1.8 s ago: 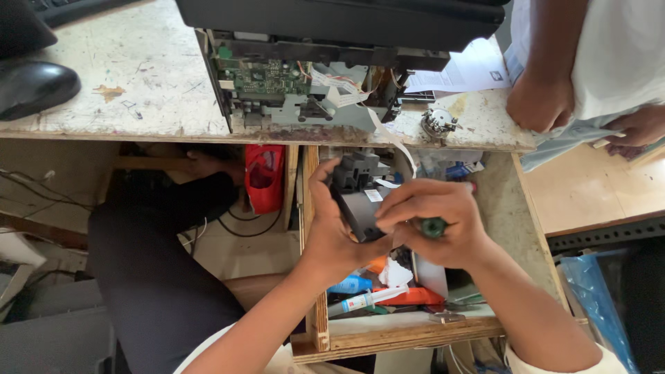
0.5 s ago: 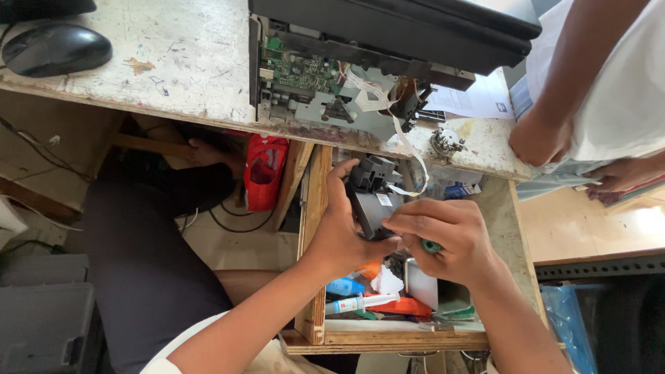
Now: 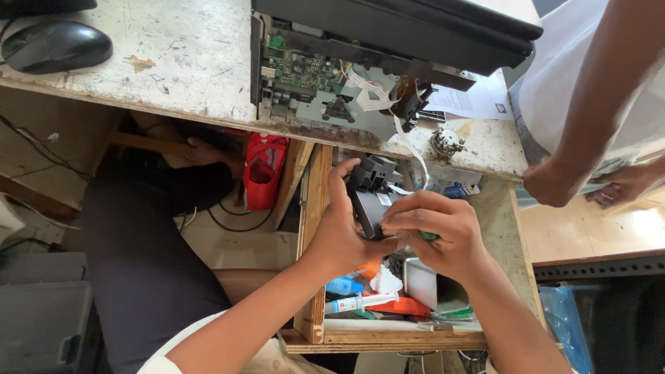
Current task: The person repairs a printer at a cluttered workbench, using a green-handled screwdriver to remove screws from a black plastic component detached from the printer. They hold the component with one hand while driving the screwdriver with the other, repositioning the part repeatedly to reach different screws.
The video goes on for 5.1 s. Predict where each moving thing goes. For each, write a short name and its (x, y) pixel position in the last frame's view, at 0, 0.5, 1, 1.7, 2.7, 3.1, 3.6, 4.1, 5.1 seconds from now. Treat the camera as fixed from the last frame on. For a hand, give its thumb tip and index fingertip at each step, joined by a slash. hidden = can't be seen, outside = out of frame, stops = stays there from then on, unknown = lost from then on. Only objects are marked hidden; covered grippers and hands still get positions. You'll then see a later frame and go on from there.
green-handled screwdriver: (428, 235) (428, 241) (424, 240) (428, 235) (432, 230) (430, 234) (430, 237) (428, 247) (474, 214)
left hand: (404, 240)/(358, 162) (398, 242)/(358, 162) (399, 244)/(357, 162) (400, 247)/(361, 162) (402, 248)/(363, 164) (404, 253)/(366, 165) (404, 254)/(368, 165) (403, 266)/(377, 167) (395, 245)/(357, 158)
right hand: (406, 229)/(389, 221) (402, 234)/(386, 227) (396, 233)/(382, 225) (394, 237)/(386, 230) (396, 239)/(392, 231) (388, 246)/(395, 236) (389, 245)/(393, 235) (387, 257)/(390, 245) (492, 225)/(529, 189)

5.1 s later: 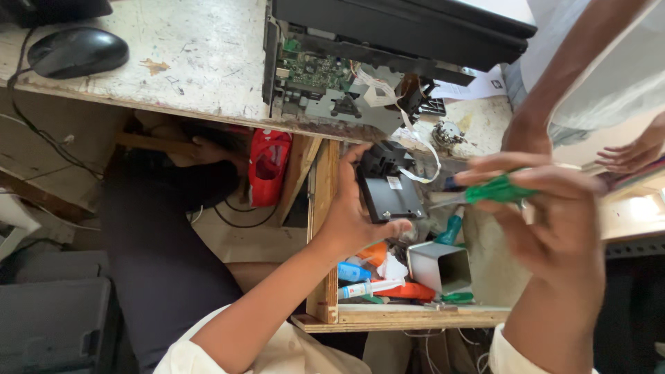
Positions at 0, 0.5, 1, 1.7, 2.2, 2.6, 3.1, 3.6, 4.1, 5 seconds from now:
black plastic printer panel with ribbon cable: (389, 187) (378, 192) (386, 186) (359, 183) (356, 184) (357, 170) (360, 180) (363, 181) (363, 187) (367, 189)
green-handled screwdriver: (480, 193) (498, 184) (490, 170) (558, 127) (537, 191) (476, 205) (361, 303) (376, 302) (404, 230) (412, 241)
left hand: (408, 227)/(371, 150) (403, 230)/(365, 153) (408, 224)/(366, 144) (383, 222)/(331, 146) (382, 217)/(330, 144) (383, 201)/(336, 136) (384, 211)/(334, 146) (383, 214)/(339, 141) (385, 222)/(343, 147) (388, 229)/(347, 150)
right hand: (495, 203)/(526, 170) (511, 175)/(598, 122) (501, 160)/(576, 102) (593, 121)/outside (548, 165)/(593, 148) (449, 185)/(461, 185) (346, 314)/(347, 294) (349, 300)/(348, 290) (366, 215)/(372, 206) (370, 229)/(375, 219)

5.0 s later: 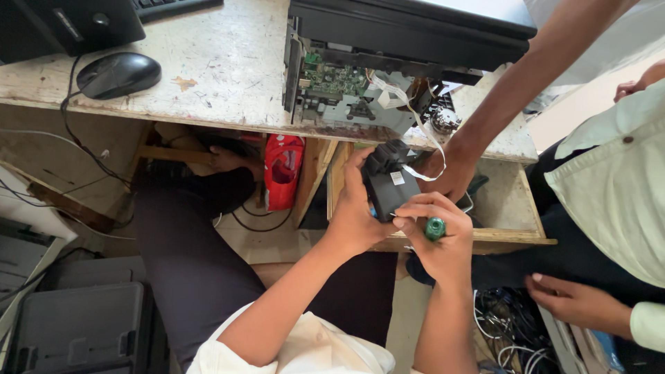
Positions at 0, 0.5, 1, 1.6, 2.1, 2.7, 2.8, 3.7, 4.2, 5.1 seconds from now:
black plastic printer panel with ribbon cable: (391, 183) (393, 186) (395, 187) (396, 188) (397, 187) (396, 186) (395, 186) (395, 186) (402, 189) (405, 192)
green-handled screwdriver: (434, 228) (421, 232) (426, 231) (472, 214) (524, 226) (508, 213) (506, 212) (472, 181) (479, 171) (481, 185)
left hand: (412, 219)/(371, 149) (411, 220)/(377, 150) (412, 224)/(379, 152) (419, 222)/(376, 150) (420, 223)/(379, 151) (420, 222)/(377, 148) (419, 221)/(378, 148) (419, 217)/(375, 153) (422, 222)/(380, 164) (424, 225)/(383, 169)
right hand: (395, 219)/(400, 210) (416, 230)/(402, 210) (415, 229)/(402, 213) (428, 222)/(448, 178) (566, 238)/(664, 227) (530, 224)/(600, 205) (529, 224)/(603, 202) (475, 171)/(525, 133) (488, 162)/(522, 126) (494, 171)/(534, 134)

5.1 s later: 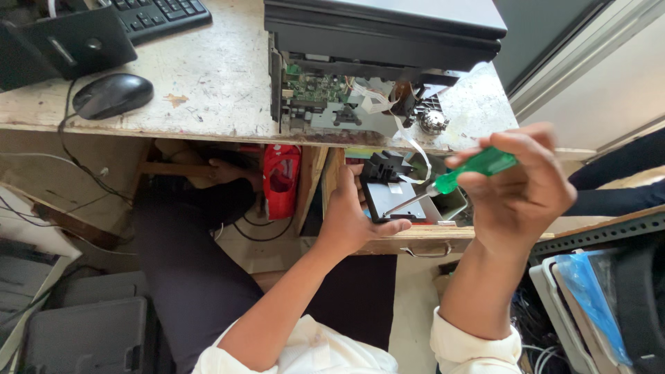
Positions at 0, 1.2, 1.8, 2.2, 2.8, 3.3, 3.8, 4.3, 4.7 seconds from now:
green-handled screwdriver: (453, 180) (449, 165) (448, 165) (444, 156) (442, 159) (448, 167) (447, 152) (439, 148) (459, 158)
right hand: (465, 166)/(497, 127) (487, 145)/(504, 105) (470, 150)/(492, 114) (460, 137)/(481, 97) (460, 138)/(464, 108) (508, 146)/(494, 113) (495, 133)/(490, 96) (492, 122)/(483, 105) (515, 151)/(512, 114)

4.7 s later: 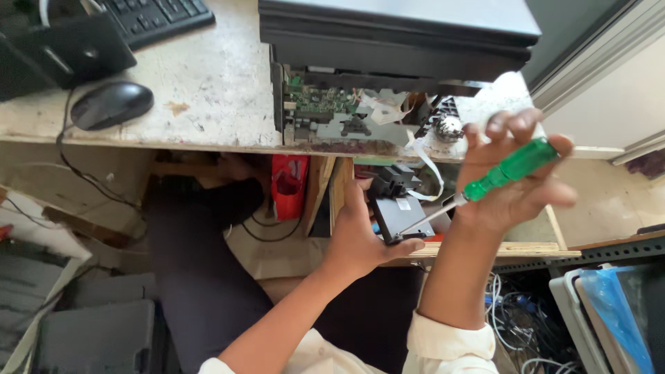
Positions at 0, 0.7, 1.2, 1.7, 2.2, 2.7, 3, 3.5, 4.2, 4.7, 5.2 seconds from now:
black plastic printer panel with ribbon cable: (398, 209) (419, 209) (420, 221) (414, 215) (408, 208) (404, 206) (403, 204) (407, 211) stops
green-handled screwdriver: (482, 187) (510, 197) (506, 216) (543, 197) (528, 187) (486, 174) (498, 120) (500, 126) (504, 131) stops
round metal magnet covered with screws: (448, 129) (448, 129) (448, 129) (448, 129) (448, 129) (448, 129) (448, 129) (458, 132) (462, 133) (465, 131) (468, 127)
left hand: (424, 244)/(374, 183) (439, 243)/(391, 183) (436, 255)/(395, 191) (437, 250)/(393, 191) (431, 246)/(382, 182) (426, 239)/(378, 182) (425, 239)/(378, 178) (429, 244)/(383, 185) (431, 244)/(385, 185) stops
right hand: (551, 184)/(548, 140) (567, 196)/(585, 167) (540, 207)/(580, 181) (593, 211)/(640, 198) (500, 168)/(513, 163) (475, 173)/(479, 153) (458, 130)/(481, 105) (466, 138)/(471, 124) (470, 148)/(472, 132) (474, 145)/(477, 127) (479, 137)/(478, 121)

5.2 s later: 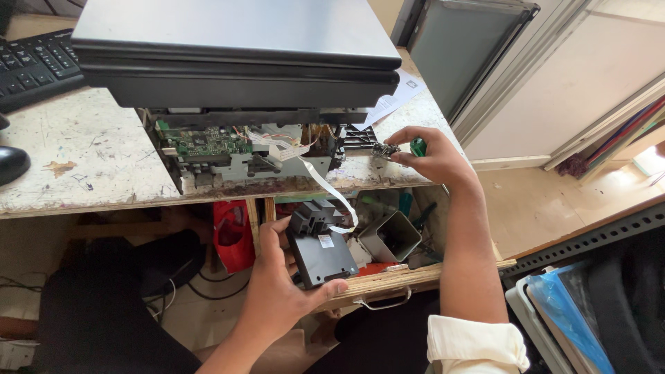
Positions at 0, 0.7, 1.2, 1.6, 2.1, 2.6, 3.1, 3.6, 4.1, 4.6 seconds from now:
green-handled screwdriver: (418, 146) (420, 145) (425, 142) (427, 139) (429, 138) (430, 140) (430, 140) (425, 144) (406, 158) (402, 158)
round metal magnet covered with screws: (384, 151) (387, 147) (390, 146) (391, 144) (392, 144) (391, 143) (393, 169) (393, 169) (387, 166) (382, 166)
right hand: (391, 159)/(389, 143) (394, 157)/(390, 139) (401, 150)/(396, 136) (403, 143)/(399, 130) (404, 135)/(402, 130) (398, 146)/(401, 129) (404, 145)/(400, 138) (405, 155)/(398, 144) (388, 189)/(378, 152) (383, 193)/(371, 153)

